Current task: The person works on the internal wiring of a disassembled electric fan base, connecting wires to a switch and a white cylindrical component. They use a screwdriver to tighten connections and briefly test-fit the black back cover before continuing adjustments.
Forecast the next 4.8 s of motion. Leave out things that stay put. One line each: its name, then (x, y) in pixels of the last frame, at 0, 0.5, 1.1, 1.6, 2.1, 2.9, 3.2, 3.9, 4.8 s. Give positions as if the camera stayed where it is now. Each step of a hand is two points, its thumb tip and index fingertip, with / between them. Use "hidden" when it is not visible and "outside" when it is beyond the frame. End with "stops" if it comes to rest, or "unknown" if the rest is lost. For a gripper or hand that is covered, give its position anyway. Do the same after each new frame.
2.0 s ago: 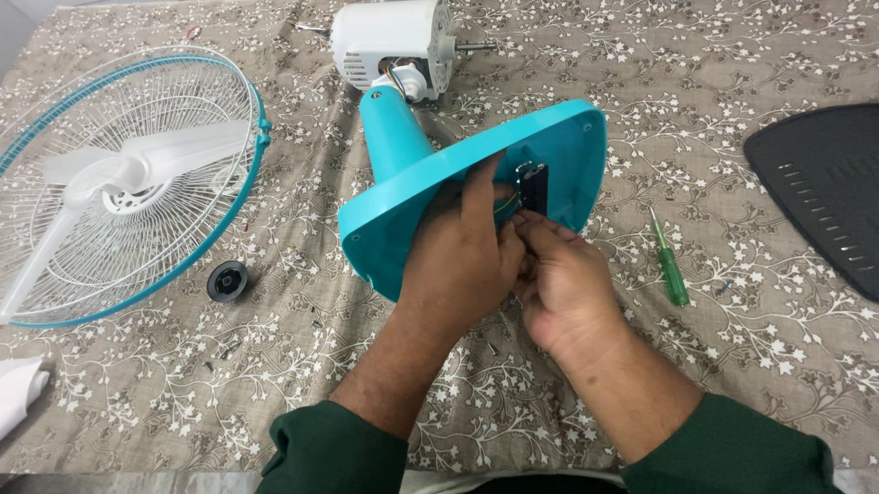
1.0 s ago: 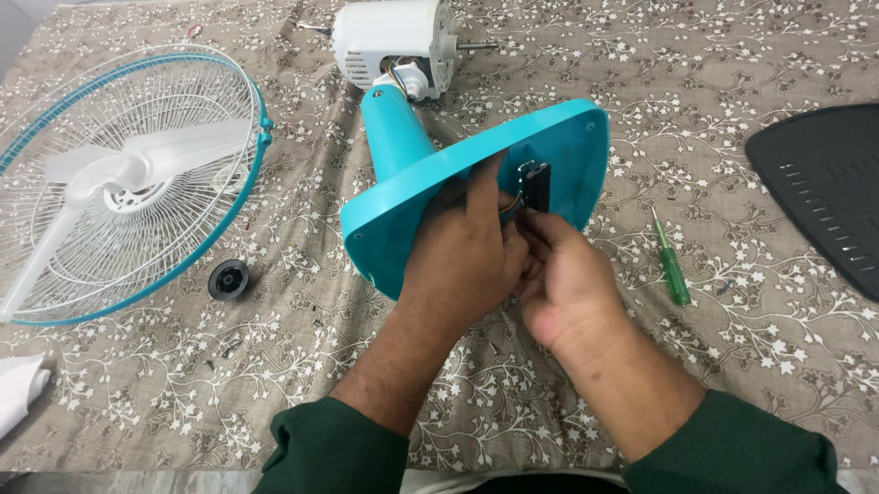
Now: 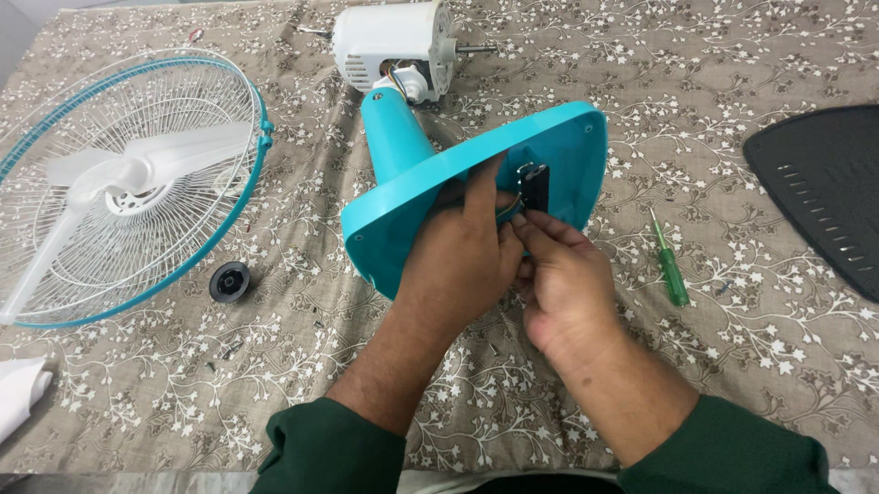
thin white wire: hidden hidden hidden hidden hidden hidden hidden (472, 272) (486, 256)
left hand: (510, 234)/(492, 146) (510, 232)/(490, 146) (508, 232)/(492, 147) (506, 232)/(488, 145) (503, 238)/(487, 146) (492, 235)/(491, 148) (478, 231)/(493, 147) (466, 305)/(456, 292) (517, 273)/(521, 266)
right hand: (521, 222)/(522, 214) (526, 223)/(517, 220) (524, 218)/(507, 213) (528, 217)/(513, 217) (532, 217)/(515, 221) (531, 216)/(509, 220) (538, 220)/(509, 229) (538, 261)/(534, 259) (533, 291)/(529, 263)

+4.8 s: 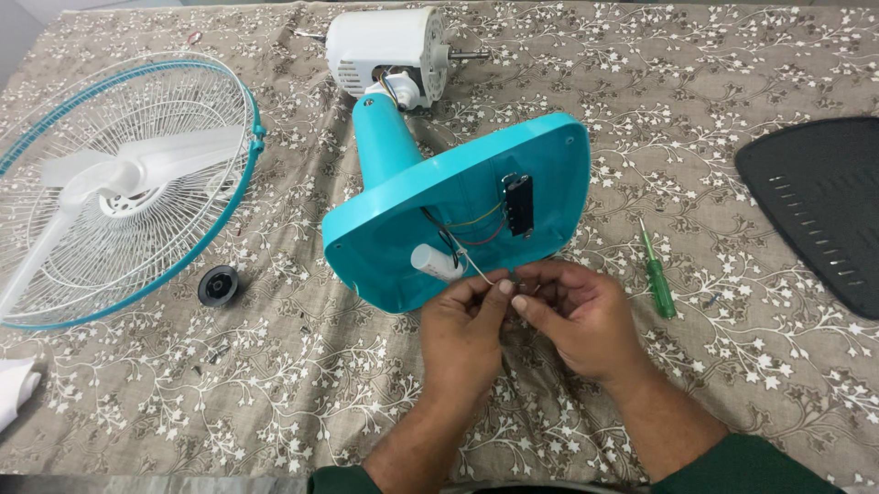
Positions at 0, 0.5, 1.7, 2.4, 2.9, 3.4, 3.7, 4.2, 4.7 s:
thin white wire: (475, 266) (472, 265) (484, 269) (480, 265) (489, 267) (484, 256) (483, 254) (484, 247) (486, 242)
left hand: (506, 285)/(510, 277) (506, 291)/(511, 291) (518, 298)/(525, 305) (508, 281)/(515, 295) (513, 284)/(521, 294) (496, 279)/(506, 285) (495, 279)/(505, 285) (492, 278)/(502, 281) (497, 281)/(513, 270)
right hand: (522, 303)/(518, 274) (527, 287)/(525, 291) (532, 283)/(540, 293) (536, 279)/(522, 264) (528, 274)/(524, 270) (524, 251)/(525, 253) (521, 249)/(513, 259) (527, 243)/(526, 251) (531, 237)/(524, 244)

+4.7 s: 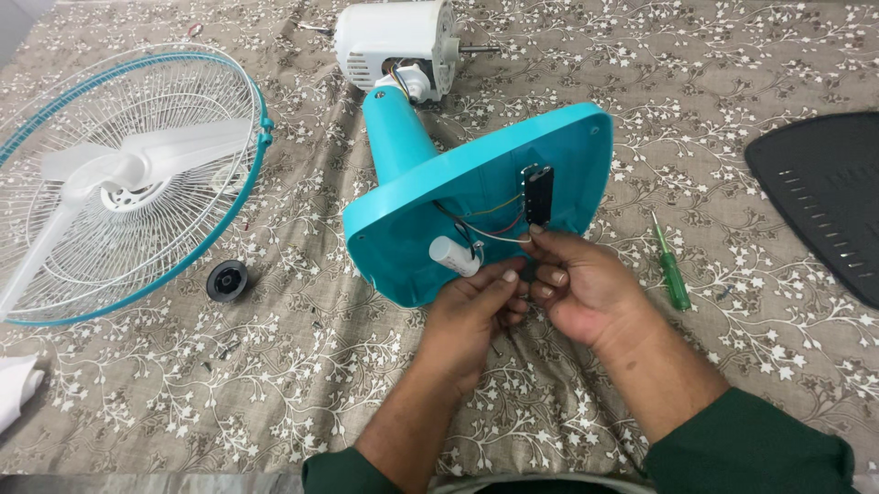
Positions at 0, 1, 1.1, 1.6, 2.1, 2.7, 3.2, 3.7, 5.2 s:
left hand: (510, 275)/(524, 265) (532, 296)/(521, 214) (531, 290)/(518, 212) (543, 286)/(524, 208) (549, 300)/(522, 214) (549, 303)/(502, 212) (564, 294)/(510, 216) (560, 297)/(510, 223) (537, 270)/(520, 212)
right hand: (542, 232)/(535, 239) (530, 224)/(547, 228) (532, 227)/(550, 230) (528, 223)/(542, 219) (529, 228)/(548, 228) (531, 230)/(533, 235) (532, 230)/(527, 238) (534, 233)/(526, 240) (528, 237)/(530, 227)

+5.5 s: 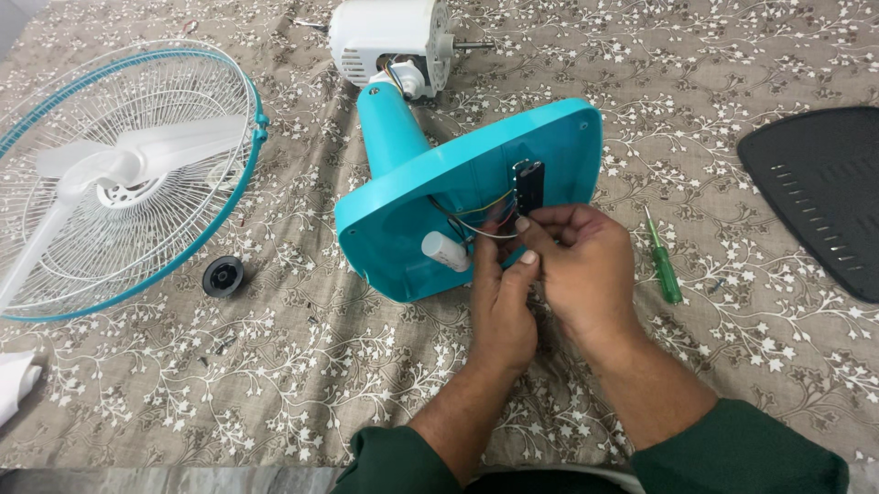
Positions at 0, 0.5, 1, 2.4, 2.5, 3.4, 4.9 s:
left hand: (529, 261)/(507, 203) (531, 267)/(514, 213) (530, 266)/(514, 215) (506, 280)/(522, 238) (499, 281)/(509, 243) (191, 341)/(182, 321) (145, 330)/(121, 317)
right hand: (520, 224)/(527, 221) (523, 235)/(520, 225) (517, 230)/(511, 230) (554, 223)/(528, 233) (551, 227)/(532, 238) (281, 325)/(287, 292) (223, 339)/(217, 327)

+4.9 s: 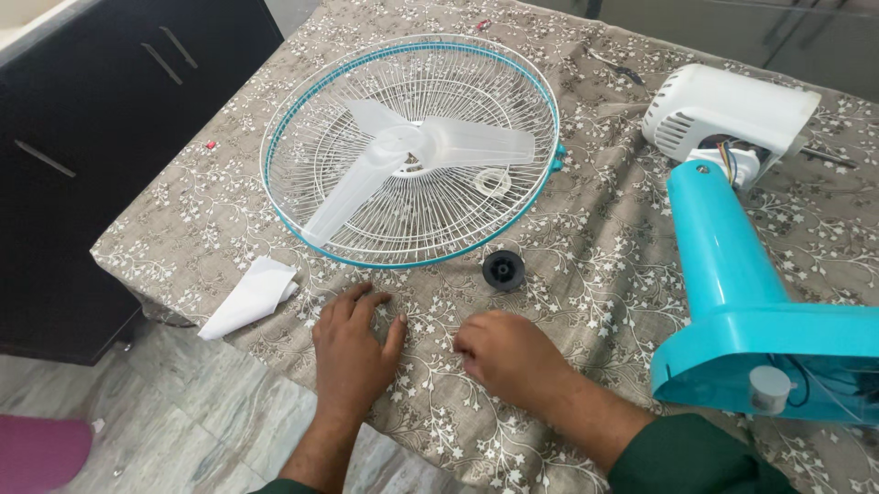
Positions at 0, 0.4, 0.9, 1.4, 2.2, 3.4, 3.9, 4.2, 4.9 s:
turquoise fan base with white motor: (762, 309) (762, 309) (762, 309) (762, 309) (762, 309) (762, 309) (762, 309) (762, 309) (761, 291)
small metal screws: hidden (556, 385) (688, 471) outside outside hidden hidden hidden hidden
left hand: (401, 319)/(386, 297) (423, 333)/(408, 309) (477, 339)/(471, 317) (564, 374)/(564, 365) outside outside (745, 472)/(744, 445) (687, 420)/(643, 359) (678, 334)/(662, 314)
right hand: (464, 364)/(463, 351) (553, 366)/(556, 361) (739, 402)/(642, 404) outside/(704, 431) outside outside outside outside outside

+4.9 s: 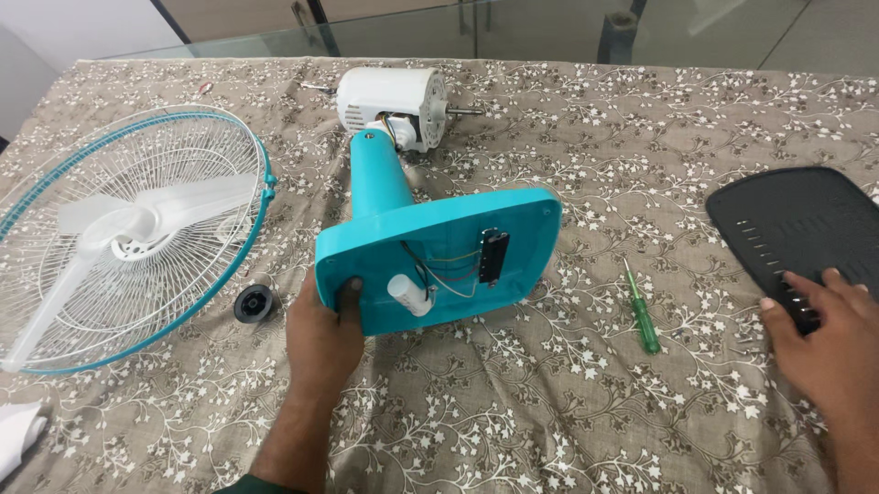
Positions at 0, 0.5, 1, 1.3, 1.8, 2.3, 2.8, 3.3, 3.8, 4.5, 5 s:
turquoise fan base with white motor: (419, 220) (419, 224) (418, 223) (412, 221) (399, 210) (415, 230) (401, 229) (401, 229) (401, 229) (402, 240) (402, 240)
black slotted base cover: (808, 247) (805, 252) (806, 260) (816, 253) (817, 218) (687, 276) outside (379, 381) (365, 350) (343, 318) (343, 307)
left hand: (356, 282)/(347, 272) (360, 322)/(314, 280) (335, 342)/(317, 319) (353, 324)/(349, 287) (316, 305)/(328, 281) (354, 321)/(352, 283) (439, 455)/(409, 374) (341, 362)/(319, 334) (340, 335)/(301, 307) (321, 300)/(256, 244) (337, 295)/(316, 262)
right hand: (768, 305)/(797, 289) (814, 276)/(825, 288) (823, 264)/(816, 273) (847, 260)/(825, 264) (844, 270)/(810, 265) (780, 289)/(741, 282) (592, 379)/(562, 362) (527, 343)/(536, 335) (506, 326)/(544, 302) (508, 290)/(537, 225) (502, 269)/(507, 234)

